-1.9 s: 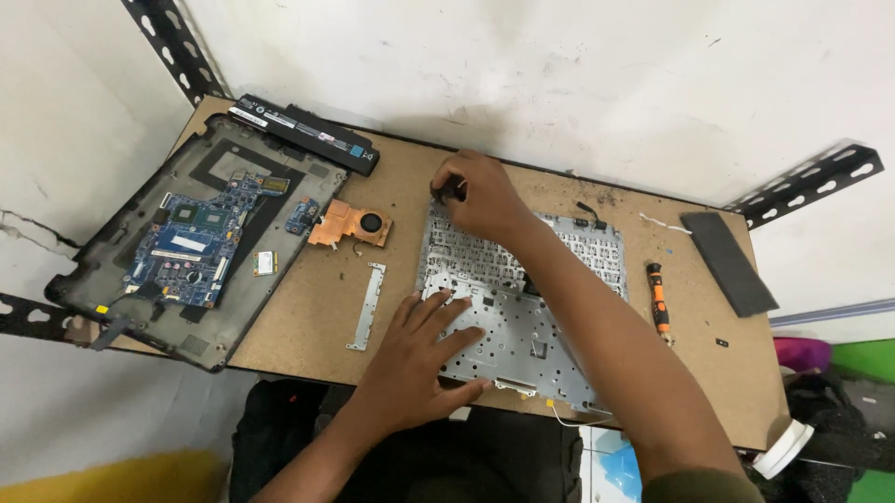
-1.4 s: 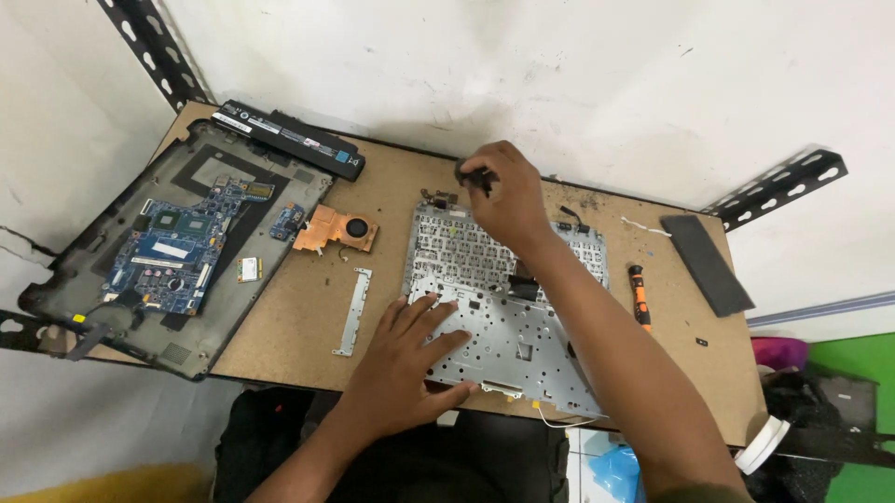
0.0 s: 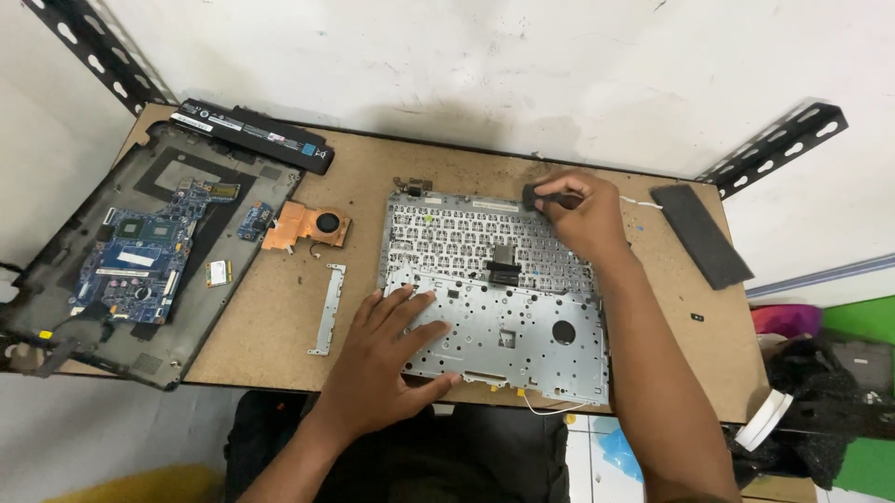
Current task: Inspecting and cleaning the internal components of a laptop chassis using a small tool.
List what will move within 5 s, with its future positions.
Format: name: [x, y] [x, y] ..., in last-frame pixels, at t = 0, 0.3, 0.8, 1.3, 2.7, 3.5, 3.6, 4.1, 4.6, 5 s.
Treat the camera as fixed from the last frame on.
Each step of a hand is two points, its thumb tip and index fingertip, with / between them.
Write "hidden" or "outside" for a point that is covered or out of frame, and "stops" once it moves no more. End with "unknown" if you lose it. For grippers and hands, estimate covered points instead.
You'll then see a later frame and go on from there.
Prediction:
small dark cleaning cloth: [545, 198] [544, 198] [544, 199] [549, 187] [561, 184] [578, 178] [590, 175] [625, 183] [621, 191] [632, 192]
right hand: [537, 202]/[535, 196] [538, 205]/[533, 196] [544, 207]/[528, 193] [558, 194]/[540, 178] [555, 192]/[555, 174] [572, 182]/[568, 168] [583, 176]/[581, 162] [623, 178]/[607, 171] [633, 192]/[612, 187] [604, 177]/[624, 192]

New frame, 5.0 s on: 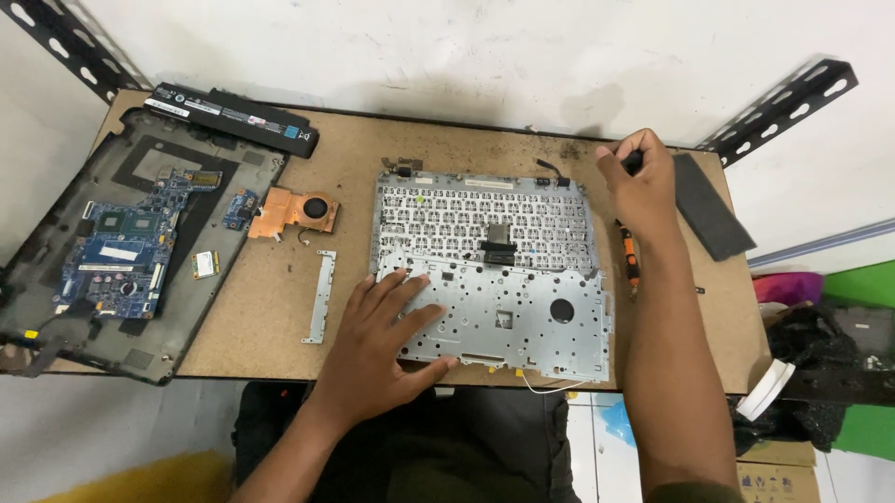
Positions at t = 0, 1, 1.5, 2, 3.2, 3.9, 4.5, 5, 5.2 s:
small dark cleaning cloth: [631, 162] [608, 160] [585, 179] [590, 166] [591, 166] [584, 172] [581, 167] [567, 167] [561, 173]
right hand: [601, 148]/[622, 162] [597, 164]/[594, 140] [564, 185]/[570, 177] [573, 169]/[581, 161] [580, 168]/[582, 160] [573, 175]/[575, 168] [570, 175]/[575, 164] [562, 174]/[558, 166] [554, 180]/[553, 171]

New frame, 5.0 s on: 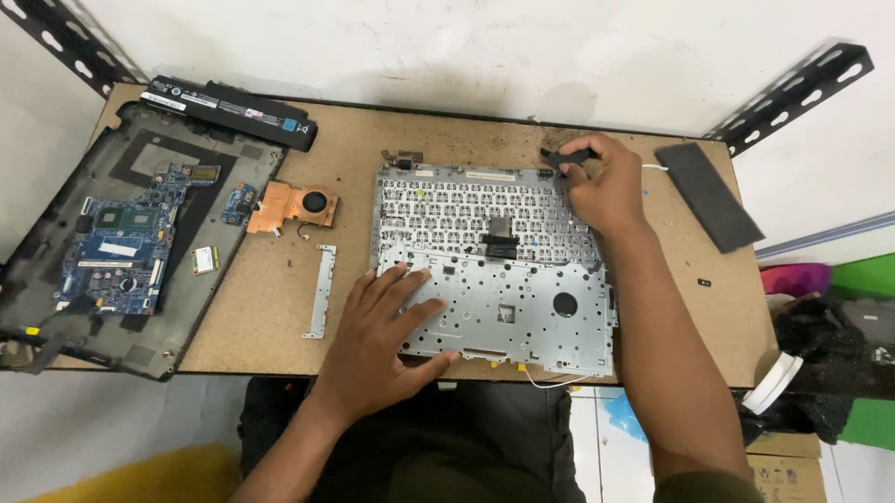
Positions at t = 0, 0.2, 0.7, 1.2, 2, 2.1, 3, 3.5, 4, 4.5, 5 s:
small dark cleaning cloth: [571, 158] [564, 164] [570, 160] [564, 163] [555, 159] [554, 161] [721, 154] [739, 248] [673, 241] stops
right hand: [566, 165]/[561, 157] [557, 171]/[556, 162] [562, 165]/[563, 159] [555, 167]/[559, 157] [552, 172]/[551, 157] [548, 172]/[550, 160] [734, 157]/[740, 129] [728, 249]/[732, 227] [668, 256]/[663, 236] [692, 289]/[686, 276] [683, 314]/[680, 307]

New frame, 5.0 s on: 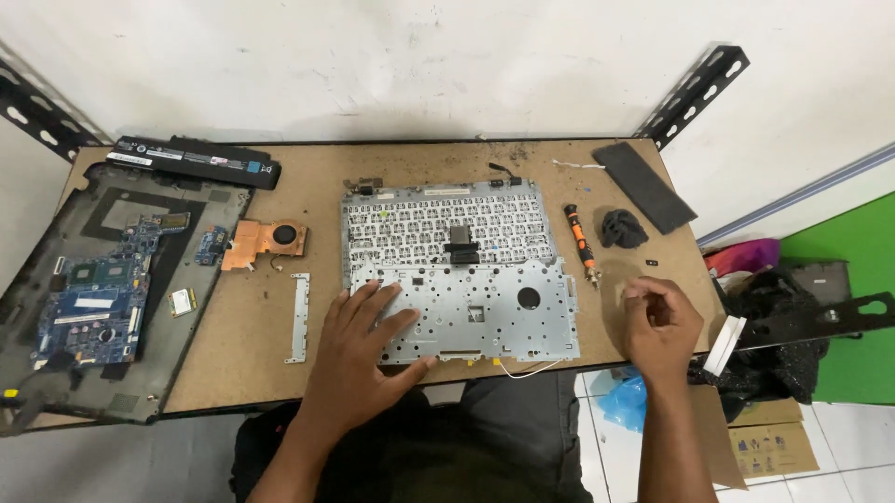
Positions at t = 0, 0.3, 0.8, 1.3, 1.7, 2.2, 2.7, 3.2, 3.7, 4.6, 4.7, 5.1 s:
left hand: [431, 362]/[418, 316] [432, 363]/[418, 317] [432, 364]/[419, 316] [431, 362]/[416, 316] [431, 363]/[416, 318] [431, 368]/[415, 315] [432, 371]/[414, 310] [433, 373]/[416, 309] [429, 370]/[414, 311] [425, 369]/[409, 322] [426, 367]/[406, 324] [424, 368]/[403, 329]
right hand: [635, 289]/[631, 282] [639, 290]/[635, 282] [641, 288]/[637, 280] [634, 291]/[629, 282] [630, 289]/[627, 283] [631, 289]/[627, 283] [627, 289]/[621, 284] [573, 296]/[571, 290] [577, 303]/[572, 299] [576, 303]/[574, 303] stops

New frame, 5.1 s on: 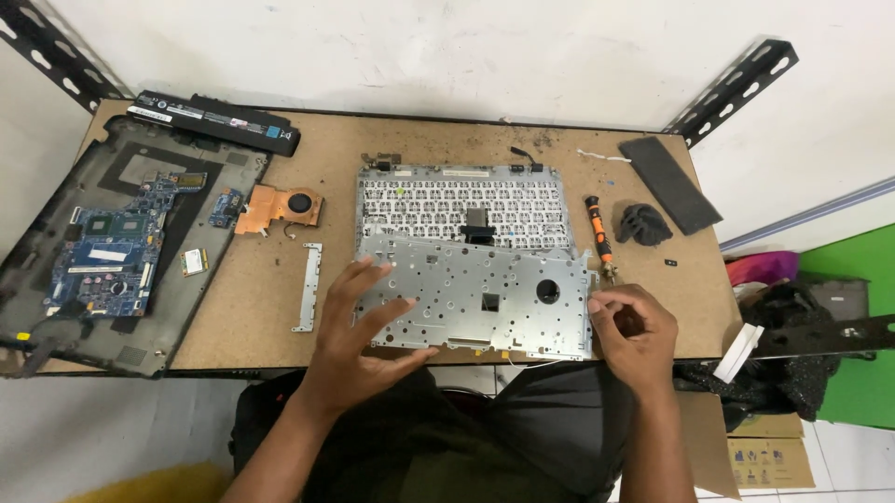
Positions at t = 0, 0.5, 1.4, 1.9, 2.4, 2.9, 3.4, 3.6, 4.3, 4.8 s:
perforated silver metal plate: [477, 298] [480, 296] [484, 253] [488, 234] [476, 228] [479, 225] [483, 211] [487, 211] [473, 202] [474, 198]
left hand: [432, 348]/[415, 306] [437, 348]/[415, 304] [436, 321]/[398, 260] [388, 269]/[310, 193] [378, 253]/[364, 223] [372, 243]/[369, 219] [376, 222]/[380, 213] [383, 220]/[382, 213] [381, 213]/[371, 200] [388, 212]/[383, 193]
right hand: [593, 297]/[593, 297] [608, 294]/[608, 287] [618, 255]/[632, 249] [621, 237]/[640, 236] [610, 230]/[628, 234] [606, 222]/[622, 227] [609, 213]/[624, 213] [610, 213]/[624, 213] [594, 202]/[605, 199] [591, 197]/[605, 193]

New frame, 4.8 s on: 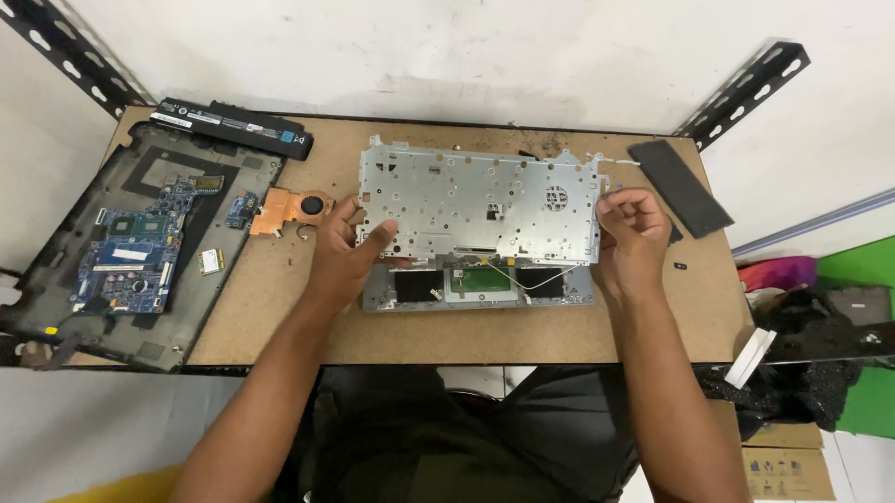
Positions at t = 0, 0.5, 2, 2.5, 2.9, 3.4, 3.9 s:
perforated silver metal plate: [480, 205] [490, 204] [487, 194] [484, 191] stops
left hand: [394, 220]/[389, 200] [398, 230]/[395, 196] [387, 228]/[384, 193] [380, 228]/[379, 194] [372, 228]/[371, 195] [372, 225]/[364, 189] [367, 224]/[346, 193]
right hand: [597, 204]/[611, 200] [614, 197]/[627, 194] [656, 183]/[566, 180] [648, 190]/[563, 188] [633, 210]/[539, 222] [569, 287]/[521, 250] [544, 281]/[513, 252]

